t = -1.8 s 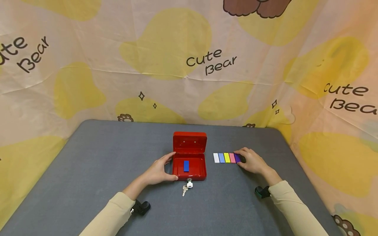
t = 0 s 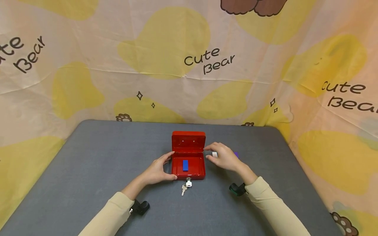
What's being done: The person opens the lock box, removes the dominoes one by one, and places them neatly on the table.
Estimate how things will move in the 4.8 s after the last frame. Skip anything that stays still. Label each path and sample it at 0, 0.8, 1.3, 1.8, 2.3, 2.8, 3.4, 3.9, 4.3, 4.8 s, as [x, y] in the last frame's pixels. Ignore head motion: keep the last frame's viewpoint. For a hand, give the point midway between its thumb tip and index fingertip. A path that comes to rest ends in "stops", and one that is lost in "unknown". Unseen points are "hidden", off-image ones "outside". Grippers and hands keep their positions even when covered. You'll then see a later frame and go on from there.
dark blue domino: [185, 165] [185, 165] [185, 165] [185, 165] [185, 165] [186, 165] [186, 165] [186, 166] [188, 164] [191, 160]
right hand: [204, 155] [187, 161] [182, 164] [181, 165] [181, 166] [181, 166] [181, 166] [182, 166] [184, 165] [187, 162]

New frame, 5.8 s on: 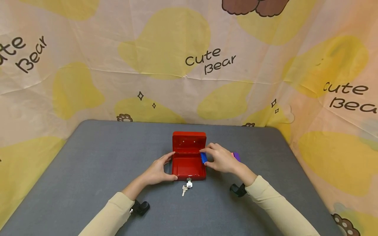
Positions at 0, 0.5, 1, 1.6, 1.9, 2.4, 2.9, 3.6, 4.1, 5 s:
dark blue domino: [204, 158] [211, 155] [216, 153] [224, 152] [227, 153] [233, 155] [237, 156] [242, 157] stops
right hand: [200, 158] [207, 156] [212, 154] [220, 153] [224, 154] [230, 156] [234, 157] [238, 157] stops

